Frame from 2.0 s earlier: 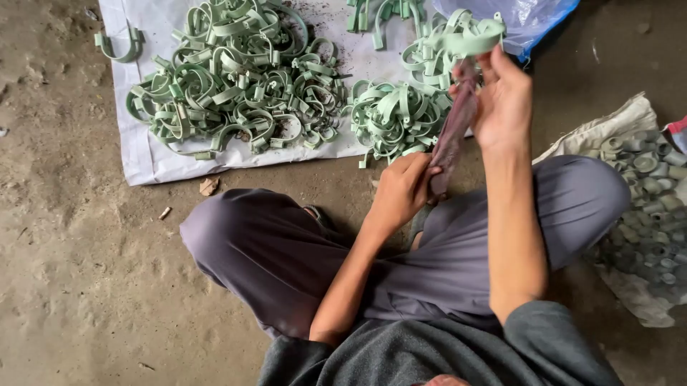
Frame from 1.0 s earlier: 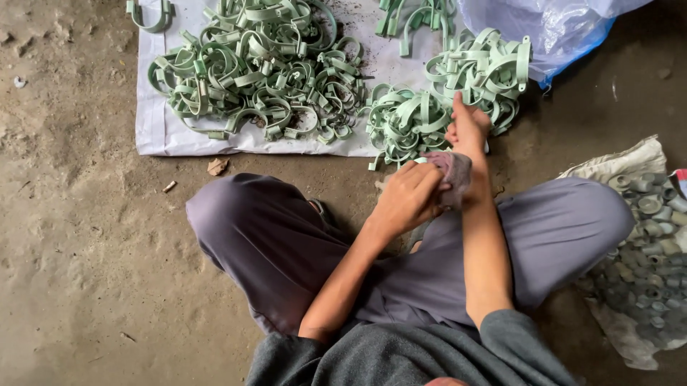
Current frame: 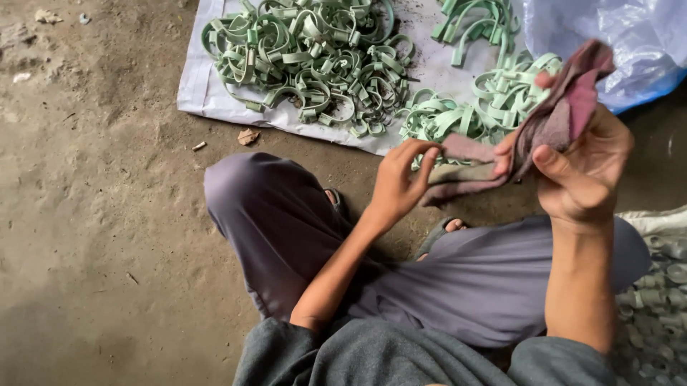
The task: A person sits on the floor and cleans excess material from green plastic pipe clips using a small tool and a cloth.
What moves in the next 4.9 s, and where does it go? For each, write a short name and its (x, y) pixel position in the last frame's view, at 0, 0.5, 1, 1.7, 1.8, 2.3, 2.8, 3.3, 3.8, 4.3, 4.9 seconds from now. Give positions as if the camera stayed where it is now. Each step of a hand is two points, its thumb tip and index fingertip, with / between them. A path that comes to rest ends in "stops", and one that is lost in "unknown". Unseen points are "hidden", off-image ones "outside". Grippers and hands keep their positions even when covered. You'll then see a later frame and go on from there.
purple and grey cloth rag: (537, 131) (512, 128) (489, 126) (491, 124) (496, 127) (474, 144) (458, 167) (438, 146) (410, 150) (400, 125) (420, 139)
green plastic pipe clip: hidden hidden hidden outside outside (443, 62) (420, 60) (407, 65) (357, 62) (350, 84) (382, 86)
left hand: (437, 153)/(442, 150) (362, 116)/(361, 104) (325, 46)/(309, 48) outside outside (442, 121)/(438, 61) (410, 109)/(405, 58) (378, 104)/(381, 67) (254, 69)/(239, 28) (318, 106)/(318, 98) (395, 126)/(393, 106)
right hand: (535, 151)/(538, 101) (545, 110)/(565, 82) (534, 108)/(556, 68) (535, 103)/(548, 88) (535, 101)/(550, 90) (486, 118)/(503, 97) (467, 117)/(472, 95) (430, 87)/(425, 70) (376, 91)/(380, 78) (370, 111)/(376, 93) (425, 103)/(433, 85)

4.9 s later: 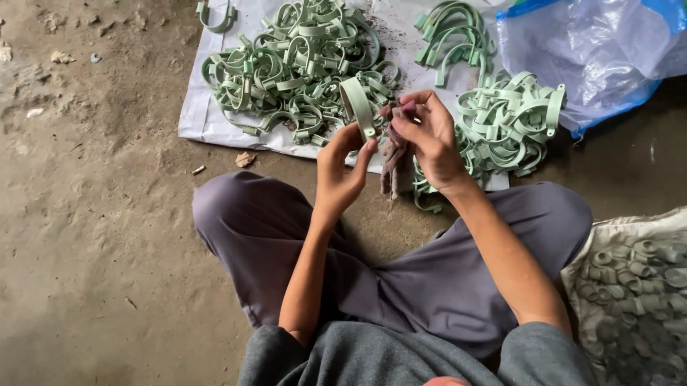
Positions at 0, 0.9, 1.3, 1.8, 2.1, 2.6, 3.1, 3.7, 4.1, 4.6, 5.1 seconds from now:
purple and grey cloth rag: (395, 150) (441, 127) (442, 135) (445, 169) (414, 172) (396, 170) (419, 170) (429, 168) (438, 174) (445, 157) (371, 172)
green plastic pipe clip: (357, 104) (349, 113) (376, 130) (351, 129) (373, 146) (362, 124) (376, 116) (403, 119) (389, 111) (396, 117) (325, 130)
left hand: (372, 140)/(369, 122) (371, 148)/(361, 147) (407, 177)/(389, 150) (364, 151)/(360, 141) (377, 161)/(362, 176) (393, 163)/(378, 153) (344, 146)/(374, 126) (378, 151)/(376, 147) (361, 145)/(367, 143) (384, 164)/(373, 148) (340, 163)/(331, 144)
right hand: (396, 117)/(403, 102) (464, 112)/(504, 84) (468, 105)/(505, 75) (535, 189)/(500, 152) (429, 171)/(441, 148) (402, 164)/(405, 161) (412, 159)/(421, 151) (433, 143)/(438, 141) (481, 128)/(484, 126) (453, 134)/(453, 130) (356, 146)/(352, 142)

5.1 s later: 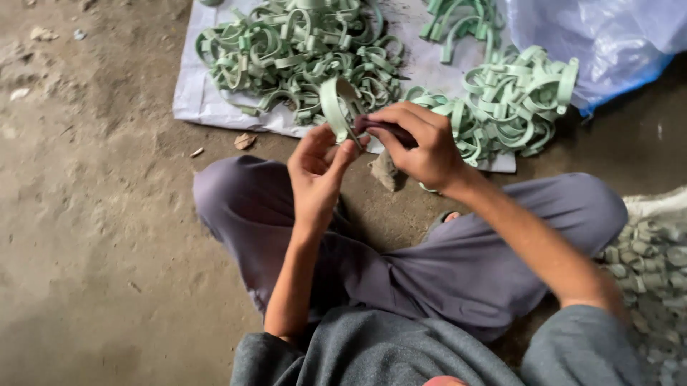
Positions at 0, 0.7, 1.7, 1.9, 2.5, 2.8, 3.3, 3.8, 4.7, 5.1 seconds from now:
purple and grey cloth rag: (386, 150) (276, 144) (318, 149) (311, 150) (321, 152) (321, 169) (339, 145) (313, 164) (321, 167) (325, 166)
green plastic pipe clip: (336, 105) (191, 105) (245, 99) (252, 89) (264, 103) (252, 89) (245, 78) (262, 101) (246, 98) (242, 96)
left hand: (352, 141)/(342, 121) (202, 127)/(202, 131) (258, 122)/(248, 112) (262, 117)/(254, 107) (271, 126)/(267, 117) (240, 119)/(244, 110) (220, 109)/(241, 112) (230, 118)/(254, 117) (210, 115)/(232, 124) (215, 116)/(238, 119)
right hand: (369, 122)/(367, 118) (231, 105)/(223, 98) (266, 96)/(264, 90) (277, 113)/(271, 110) (288, 108)/(286, 107) (295, 157)/(291, 154) (314, 100)/(317, 95) (285, 116)/(282, 111) (289, 132)/(287, 129) (295, 126)/(291, 117)

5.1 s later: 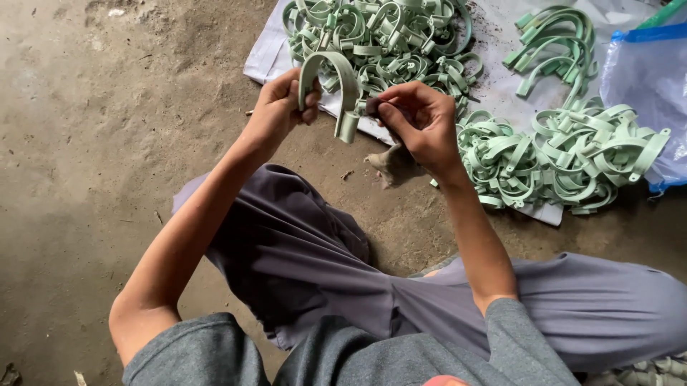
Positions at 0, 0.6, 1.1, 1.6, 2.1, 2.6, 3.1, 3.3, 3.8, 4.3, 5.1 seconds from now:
purple and grey cloth rag: (393, 159) (382, 184) (383, 165) (380, 153) (391, 162) (391, 153) (381, 106) (379, 131) (402, 126) (422, 130) (416, 158)
green plastic pipe clip: (332, 69) (361, 98) (357, 95) (337, 76) (336, 69) (351, 82) (380, 94) (365, 95) (366, 88) (368, 88) (364, 84)
left hand: (300, 80)/(320, 89) (332, 111)/(347, 103) (358, 142)/(356, 130) (342, 120)/(345, 110) (335, 116)/(341, 104) (347, 132)/(358, 112) (368, 149)/(379, 121) (361, 147)/(370, 121) (362, 141)/(372, 113) (364, 143)/(371, 114) (364, 142)/(364, 113)
right hand: (377, 111)/(376, 101) (376, 116)/(368, 129) (361, 120)/(356, 117) (359, 131)/(361, 132) (380, 111)/(377, 109) (380, 124)/(381, 110) (390, 116)/(387, 121) (382, 121)/(373, 115) (398, 122)/(425, 116) (406, 121)/(423, 90) (428, 117)/(449, 85)

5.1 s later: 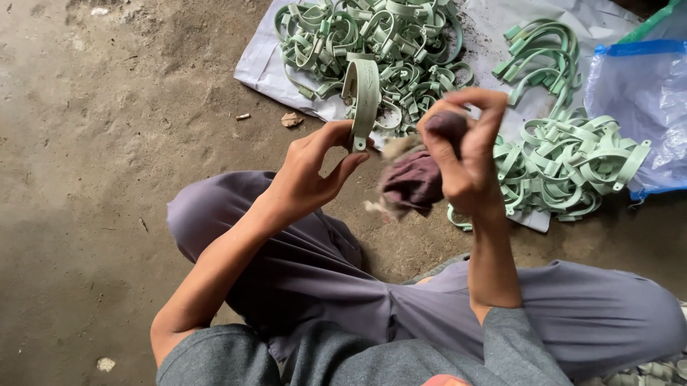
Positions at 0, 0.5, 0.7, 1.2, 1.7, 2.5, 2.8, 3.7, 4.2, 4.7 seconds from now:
purple and grey cloth rag: (416, 172) (393, 166) (394, 167) (379, 170) (396, 163) (389, 171) (385, 172) (419, 185) (386, 172) (391, 176)
green plastic pipe clip: (364, 96) (362, 95) (369, 98) (368, 95) (379, 108) (373, 116) (374, 118) (402, 156) (374, 140) (370, 144)
left hand: (363, 154)/(364, 125) (364, 153)/(365, 125) (367, 161)/(371, 129) (358, 147)/(368, 125) (368, 161)/(378, 143) (359, 154)/(364, 159) (353, 155)/(366, 159) (366, 172)/(373, 191) (362, 148)/(372, 150) (353, 153)/(356, 157)
right hand: (429, 131)/(450, 100) (382, 138)/(395, 121) (379, 142)/(383, 131) (364, 149)/(374, 135) (386, 138)/(392, 124) (374, 154)/(375, 142) (386, 142)/(384, 135) (429, 125)/(423, 122) (370, 152)/(370, 142) (399, 129)/(399, 127)

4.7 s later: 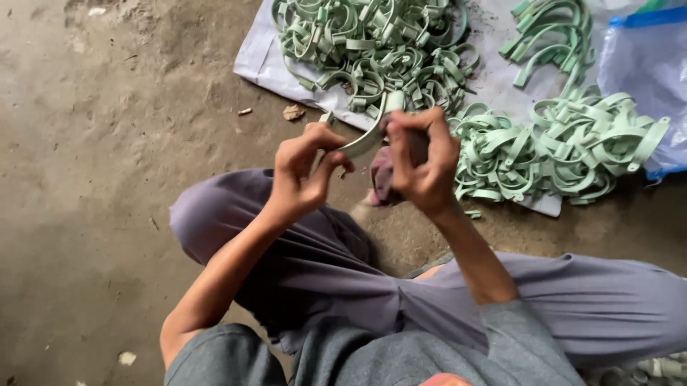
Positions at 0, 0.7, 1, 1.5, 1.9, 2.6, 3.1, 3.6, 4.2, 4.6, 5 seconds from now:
purple and grey cloth rag: (386, 172) (443, 139) (409, 183) (433, 154) (430, 160) (454, 135) (438, 140) (451, 163) (381, 176) (377, 171) (375, 183)
green plastic pipe clip: (363, 139) (361, 140) (370, 148) (366, 139) (354, 148) (364, 145) (371, 160) (372, 155) (300, 138) (308, 127) (289, 128)
left hand: (346, 150)/(350, 153) (327, 157)/(339, 157) (332, 162)/(343, 163) (333, 153)/(351, 159) (334, 155)/(347, 152) (363, 170)/(362, 165) (358, 173)/(374, 174) (366, 175)/(371, 180) (277, 130)/(296, 112) (348, 163)/(342, 150) (329, 153)/(313, 140)
right hand: (393, 123)/(393, 120) (465, 106)/(465, 104) (417, 176)/(432, 168) (453, 108)/(453, 84) (388, 153)/(394, 133) (468, 110)/(482, 118) (434, 98)/(445, 108) (435, 96)/(447, 101) (354, 151)/(347, 121) (359, 159)/(354, 140) (353, 151)/(359, 149)

